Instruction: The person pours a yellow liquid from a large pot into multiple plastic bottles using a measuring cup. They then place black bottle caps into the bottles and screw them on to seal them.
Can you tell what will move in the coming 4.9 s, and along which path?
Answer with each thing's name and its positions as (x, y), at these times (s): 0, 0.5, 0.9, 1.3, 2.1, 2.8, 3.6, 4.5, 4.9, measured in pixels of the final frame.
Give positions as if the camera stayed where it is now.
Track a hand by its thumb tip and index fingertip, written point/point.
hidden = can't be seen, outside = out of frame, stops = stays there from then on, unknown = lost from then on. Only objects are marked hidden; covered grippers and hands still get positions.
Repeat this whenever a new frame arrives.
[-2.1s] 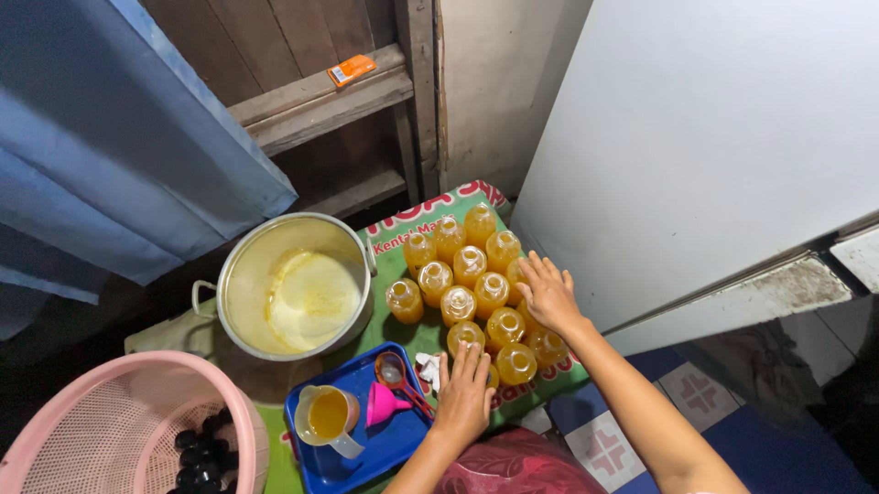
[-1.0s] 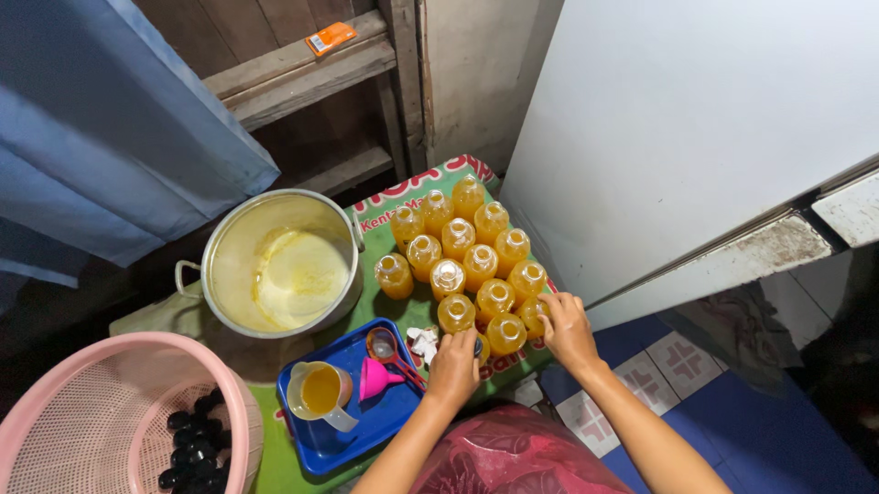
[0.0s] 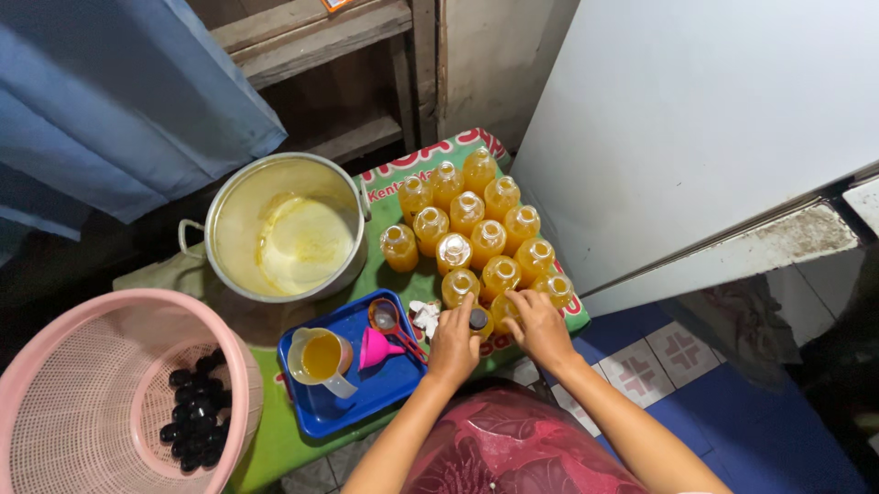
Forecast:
black bottle cap: (478, 318) (478, 318) (471, 318) (465, 324) (467, 321) (462, 324) (466, 319) (461, 324) (460, 327)
left hand: (475, 338)/(468, 293) (474, 340)/(464, 308) (471, 342)/(459, 308) (472, 342)/(456, 310) stops
right hand: (505, 324)/(508, 293) (512, 318)/(510, 293) (474, 330)/(473, 302) (476, 337)/(456, 319) (475, 336)/(461, 315) (467, 343)/(453, 322) (459, 331)/(472, 317) (467, 340)/(454, 320) (463, 345)/(446, 317)

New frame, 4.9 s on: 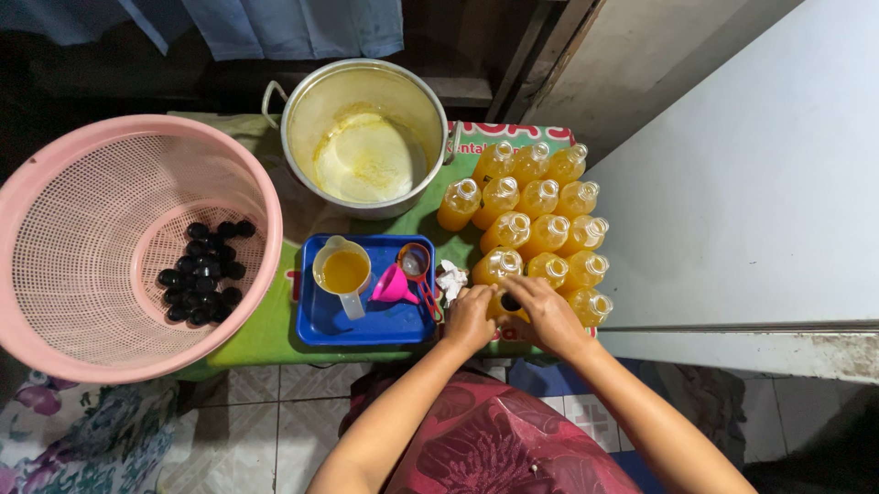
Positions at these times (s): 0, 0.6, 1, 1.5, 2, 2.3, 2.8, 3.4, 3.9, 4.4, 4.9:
plastic bottle of yellow drink: (501, 306) (502, 308) (502, 308) (493, 312) (472, 273) (426, 210) (378, 185) (387, 197) (380, 204) stops
black bottle cap: (510, 301) (510, 299) (508, 288) (503, 269) (498, 244) (447, 168) (384, 142) (406, 165) (387, 173) (403, 176) (380, 167)
left hand: (496, 318)/(494, 290) (502, 320)/(497, 289) (503, 321)/(498, 289) (484, 336)/(486, 291) (497, 317)/(465, 241) (458, 246)/(426, 181) (412, 225)/(394, 161) (413, 229)/(399, 173) (412, 237)/(399, 183) (371, 214)/(394, 166) (375, 189)/(419, 192)
right hand: (507, 318)/(503, 285) (517, 317)/(501, 300) (514, 321)/(502, 299) (510, 318)/(497, 292) (484, 267)/(484, 225) (431, 201)/(425, 141) (398, 154)/(362, 133) (405, 185)/(391, 149) (390, 218)/(368, 168) (386, 194)/(379, 152) (379, 189)/(361, 147)

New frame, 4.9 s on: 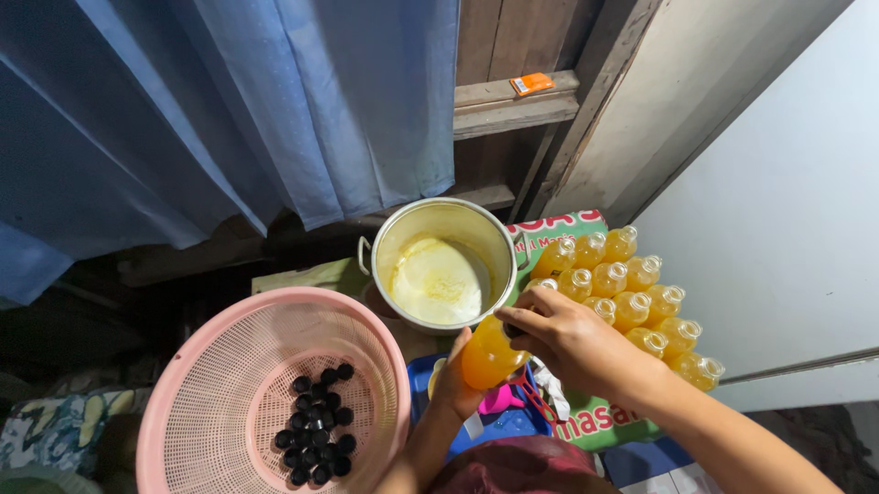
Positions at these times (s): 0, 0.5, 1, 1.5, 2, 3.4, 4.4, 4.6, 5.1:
plastic bottle of yellow drink: (492, 354) (496, 357) (500, 355) (497, 352) (500, 357) (618, 404) (600, 401) stops
black bottle cap: (514, 328) (520, 329) (526, 331) (521, 326) (526, 337) (636, 397) (620, 394) stops
left hand: (464, 327)/(504, 322) (472, 329)/(507, 325) (475, 329)/(508, 327) (474, 325)/(508, 321) (474, 332)/(507, 329) (564, 421)/(554, 401) (515, 384)/(512, 385) (496, 388)/(489, 366) (451, 384)/(438, 366)
right hand: (515, 347)/(494, 314) (531, 353)/(504, 330) (501, 346)/(520, 317) (537, 361)/(504, 328) (532, 359)/(499, 323) (627, 409)/(624, 390) (550, 380)/(554, 371) (511, 387)/(504, 372) (459, 369)/(449, 366)

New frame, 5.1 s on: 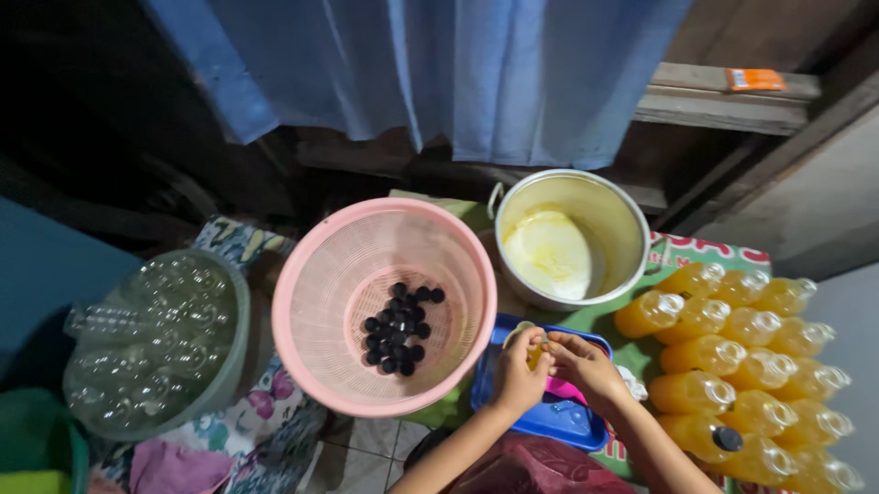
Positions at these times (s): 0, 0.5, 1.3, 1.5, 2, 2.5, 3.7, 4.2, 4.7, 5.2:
crumpled white tissue: (630, 384) (630, 384) (630, 384) (630, 384) (630, 384) (619, 387) (601, 393) (616, 416) (620, 405) (623, 395)
left hand: (546, 353)/(540, 331) (551, 345)/(549, 329) (534, 348)/(522, 330) (535, 345)/(523, 330) (538, 351)/(531, 338) (559, 380)/(553, 366) (587, 403)/(592, 382) (566, 409)/(556, 401) (523, 396)/(520, 386) (518, 393)/(511, 383)
right hand: (556, 345)/(546, 338) (567, 338)/(551, 335) (568, 311)/(560, 323) (573, 312)/(567, 327) (620, 374)/(620, 363) (615, 405)/(621, 390) (603, 426)/(603, 410) (619, 426)/(608, 411) (588, 404)/(581, 392) (582, 392)/(582, 388)

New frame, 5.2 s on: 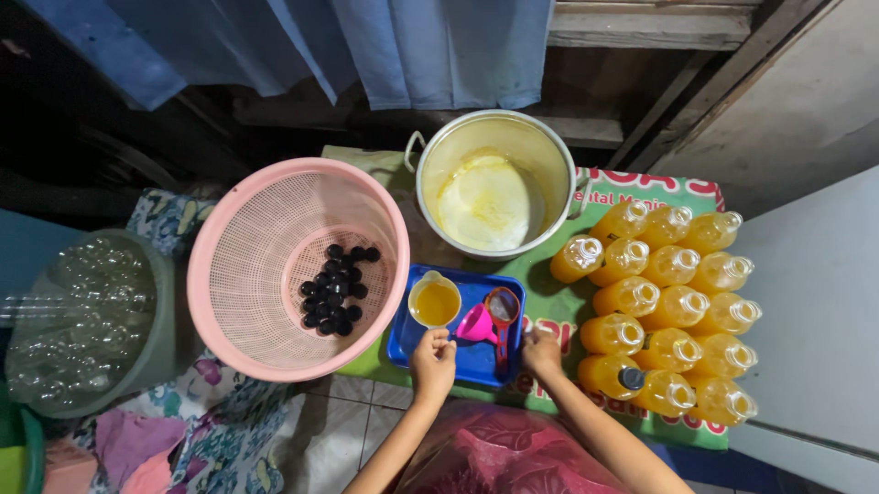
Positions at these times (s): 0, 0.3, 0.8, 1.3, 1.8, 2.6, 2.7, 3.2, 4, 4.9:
pink plastic colander basket: (298, 269) (298, 269) (294, 258) (262, 179) (226, 145) (450, 130) (444, 129) (463, 112) (482, 167) (481, 162)
large metal pot: (496, 184) (496, 184) (496, 184) (485, 173) (416, 208) (324, 254) stops
left hand: (453, 343)/(446, 334) (447, 338)/(437, 330) (334, 325)/(347, 321) (306, 305)/(302, 304) (255, 295)/(252, 282) (420, 234)/(421, 222) (418, 232)/(416, 217) (420, 215)/(422, 204) (452, 245)/(447, 233) (466, 230)/(454, 204)
right hand: (525, 334)/(527, 329) (535, 332)/(547, 318) (523, 258)/(534, 258) (515, 228)/(515, 225) (394, 233)/(401, 227) (461, 307)/(464, 296) (464, 304)/(468, 294) (381, 296)/(384, 291) (501, 259)/(495, 256) (487, 232)/(495, 225)

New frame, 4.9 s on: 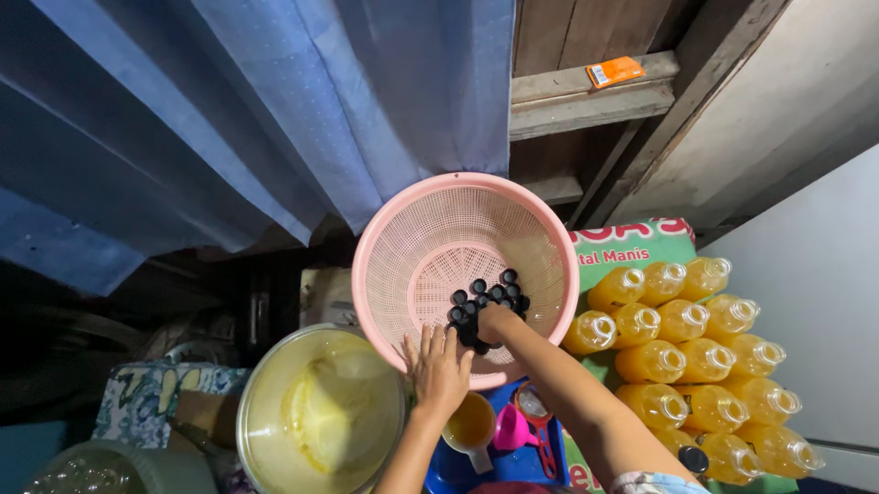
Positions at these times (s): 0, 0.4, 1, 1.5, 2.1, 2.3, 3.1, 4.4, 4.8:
black bottle cap: hidden hidden hidden hidden (544, 394) (593, 417) (696, 423) (691, 420) (693, 414)
left hand: (470, 354)/(451, 328) (471, 358)/(456, 332) (469, 370)/(459, 346) (470, 368)/(459, 344) (558, 418)/(547, 378) (592, 433)/(605, 402) (664, 432)/(656, 389) (672, 431)/(674, 402) (667, 428)/(674, 398)
right hand: (483, 334)/(487, 323) (485, 339)/(485, 330) (490, 363)/(488, 354) (471, 332)/(470, 320) (557, 387)/(544, 376) (592, 421)/(587, 402) (701, 436)/(692, 406) (694, 435)/(686, 411) (691, 426)/(697, 406)

